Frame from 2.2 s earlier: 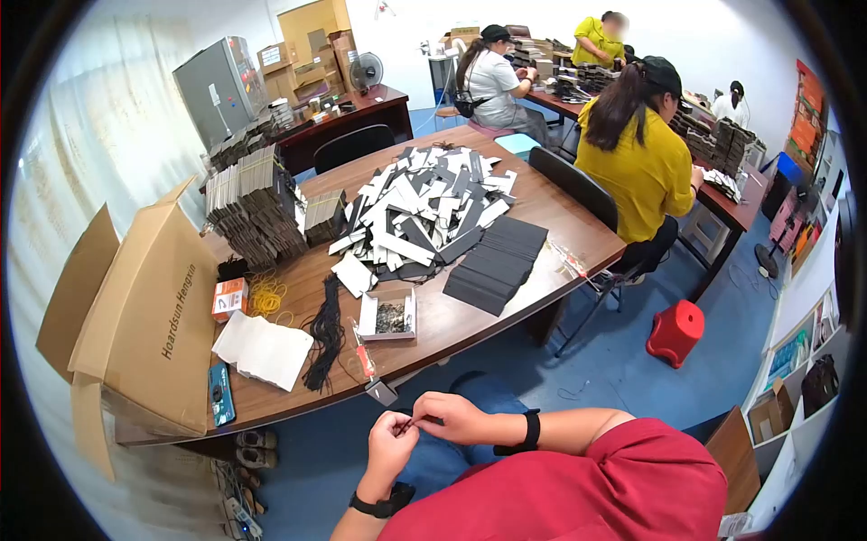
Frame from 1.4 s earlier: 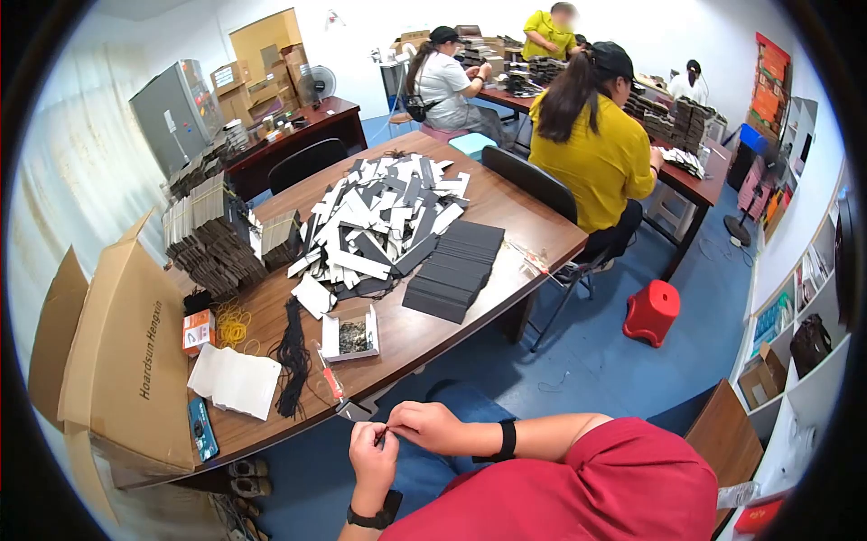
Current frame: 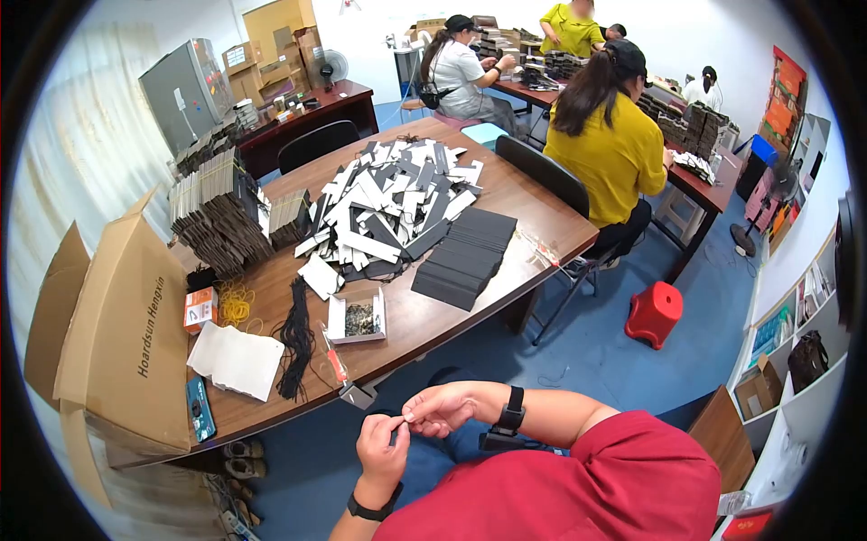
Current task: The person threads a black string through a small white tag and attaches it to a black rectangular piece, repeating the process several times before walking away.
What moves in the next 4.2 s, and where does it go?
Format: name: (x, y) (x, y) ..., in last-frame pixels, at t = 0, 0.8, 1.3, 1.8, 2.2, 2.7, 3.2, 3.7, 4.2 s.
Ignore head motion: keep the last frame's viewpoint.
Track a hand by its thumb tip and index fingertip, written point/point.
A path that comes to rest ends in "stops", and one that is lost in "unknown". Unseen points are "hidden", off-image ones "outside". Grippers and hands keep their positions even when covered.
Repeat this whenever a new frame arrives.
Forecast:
black string: (396, 433) (379, 426) (374, 413) (371, 415) (374, 414) (375, 422) (374, 414) (365, 419) (366, 417)
left hand: (404, 426)/(401, 421) (385, 421)/(383, 422) (379, 414)/(377, 412) (367, 417)/(370, 414) (374, 418)/(375, 412) (380, 420)/(379, 418) (373, 421)/(374, 418) (364, 418)/(369, 415) (359, 415)/(362, 412)
right hand: (406, 416)/(413, 420) (391, 416)/(400, 420) (382, 411)/(382, 408) (378, 412)/(375, 409) (383, 413)/(381, 409) (393, 406)/(396, 408) (383, 410)/(382, 406) (374, 432)/(361, 416) (368, 419)/(367, 422)

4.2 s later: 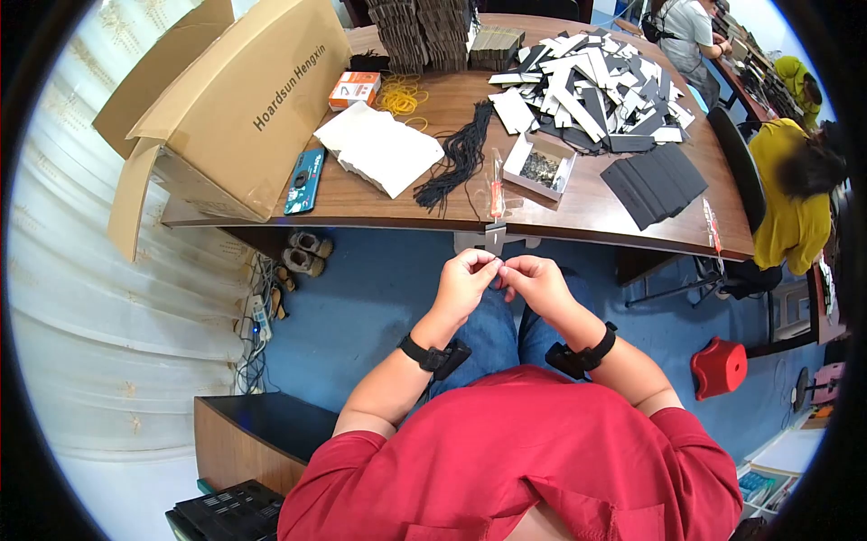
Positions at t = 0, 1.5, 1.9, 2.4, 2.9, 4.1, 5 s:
black string: (500, 266) (494, 251) (490, 265) (496, 254) (510, 242) (525, 269) (555, 284)
small white tag: (494, 239) (491, 243) (490, 261) (488, 265) (509, 256) (498, 306) (508, 329)
left hand: (496, 261)/(499, 260) (493, 257)/(496, 257) (489, 267)/(495, 269) (478, 274)/(483, 277) (469, 266)/(473, 275) (517, 281)/(523, 270) (537, 318)/(546, 305)
right hand: (502, 270)/(497, 272) (500, 248)/(502, 237) (496, 270)/(498, 260) (507, 242)/(506, 246) (536, 237)/(517, 228) (541, 261)/(540, 255) (577, 239)/(571, 240)

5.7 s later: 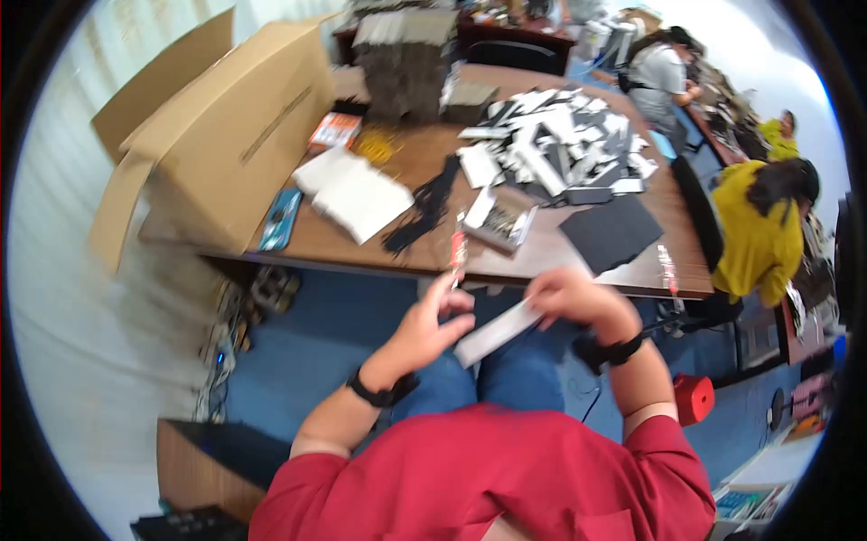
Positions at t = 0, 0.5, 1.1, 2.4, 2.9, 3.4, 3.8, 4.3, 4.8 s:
small white tag: (497, 333) (531, 251) (527, 258) (457, 315) (446, 300) (449, 290) stops
left hand: (467, 323)/(459, 276) (372, 248)/(366, 237) (369, 237)/(367, 223) (423, 293)/(421, 282) (441, 273)/(442, 262) (440, 270)/(441, 266) (460, 297)/(464, 290) (466, 301)/(469, 298) (269, 246)/(271, 240)
right hand: (534, 304)/(531, 305) (542, 253)/(542, 235) (543, 266)/(539, 261) (457, 313)/(461, 313) (452, 299)/(459, 300) (472, 309)/(482, 299) (467, 302)/(477, 289) (476, 306)/(478, 307) (590, 288)/(591, 271)

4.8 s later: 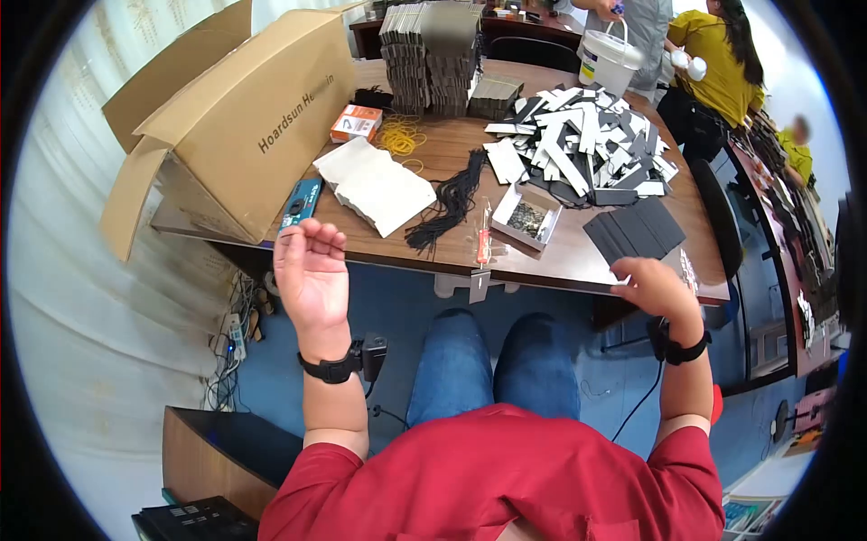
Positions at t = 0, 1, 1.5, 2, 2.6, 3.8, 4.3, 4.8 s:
black string: hidden (424, 331) (439, 277) (431, 250) (428, 252) hidden hidden hidden
black rectangular tag: hidden hidden hidden hidden hidden (589, 235) (600, 226) (548, 262)
left hand: (293, 238)/(297, 232) (438, 302)/(439, 299) (439, 271)/(439, 269) (426, 248)/(426, 249) (425, 249)/(426, 249) (483, 322)/(485, 321) (487, 319)/(488, 316) (490, 314)/(488, 311)
right hand: (617, 291)/(618, 274) (576, 213)/(590, 193) (583, 247)/(592, 224) (604, 252)/(612, 236) (587, 261)/(596, 242) (593, 252)/(604, 238) (610, 239)/(613, 228) (551, 278)/(551, 271)

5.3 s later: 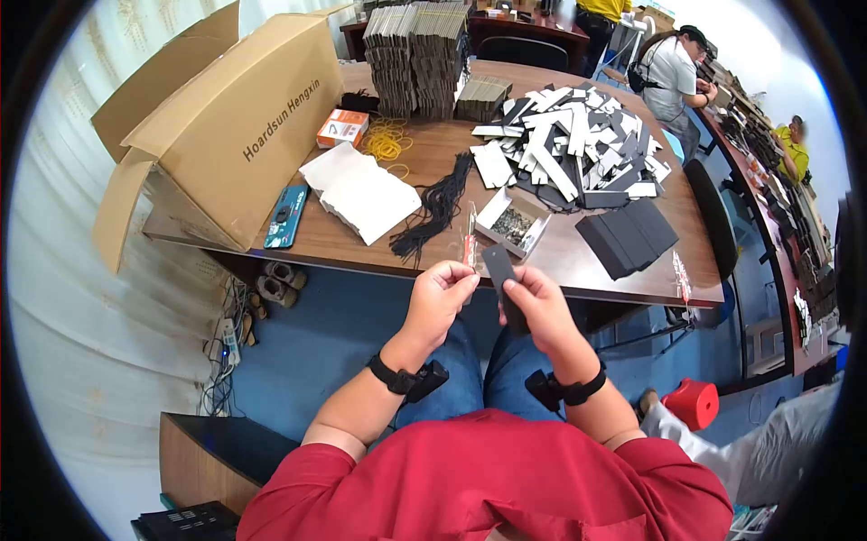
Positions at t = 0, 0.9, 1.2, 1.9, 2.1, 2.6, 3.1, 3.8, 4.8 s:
black rectangular tag: (504, 284) (489, 315) (498, 312) (585, 226) hidden hidden hidden hidden hidden
left hand: (475, 277)/(476, 278) (443, 295)/(442, 294) (446, 296)/(444, 295) (431, 305)/(430, 303) (439, 308)/(438, 305) (425, 313)/(423, 313) (419, 288)/(423, 287) (446, 300)/(446, 298) (459, 302)/(460, 300)
right hand: (507, 283)/(501, 284) (491, 319)/(486, 315) (502, 313)/(498, 311) (591, 224)/(594, 200) (511, 243)/(508, 224) (518, 229)/(520, 224) (521, 205)/(522, 203) (486, 274)/(490, 264) (532, 239)/(533, 236)

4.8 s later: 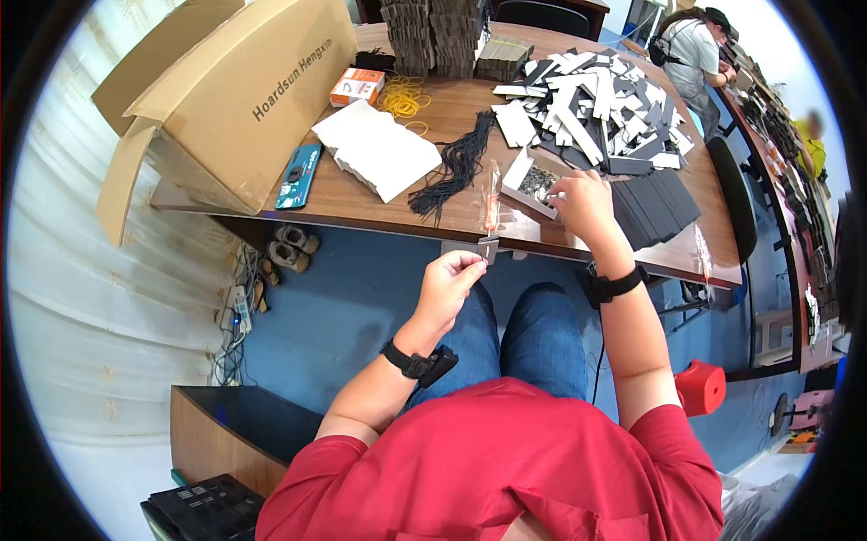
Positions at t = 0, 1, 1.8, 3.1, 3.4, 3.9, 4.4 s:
black string: hidden hidden hidden (485, 258) (485, 259) (486, 271) (455, 296)
left hand: (483, 263)/(484, 261) (485, 264)/(488, 262) (492, 262)/(493, 257) (484, 260)/(484, 255) (484, 261)/(486, 255) (486, 272)/(486, 273) (466, 247)/(470, 250)
right hand: (558, 200)/(559, 197) (549, 197)/(549, 197) (551, 180)/(553, 182) (499, 245)/(500, 241) (493, 249)/(493, 243) (498, 273)/(495, 262) (468, 306)/(455, 292)

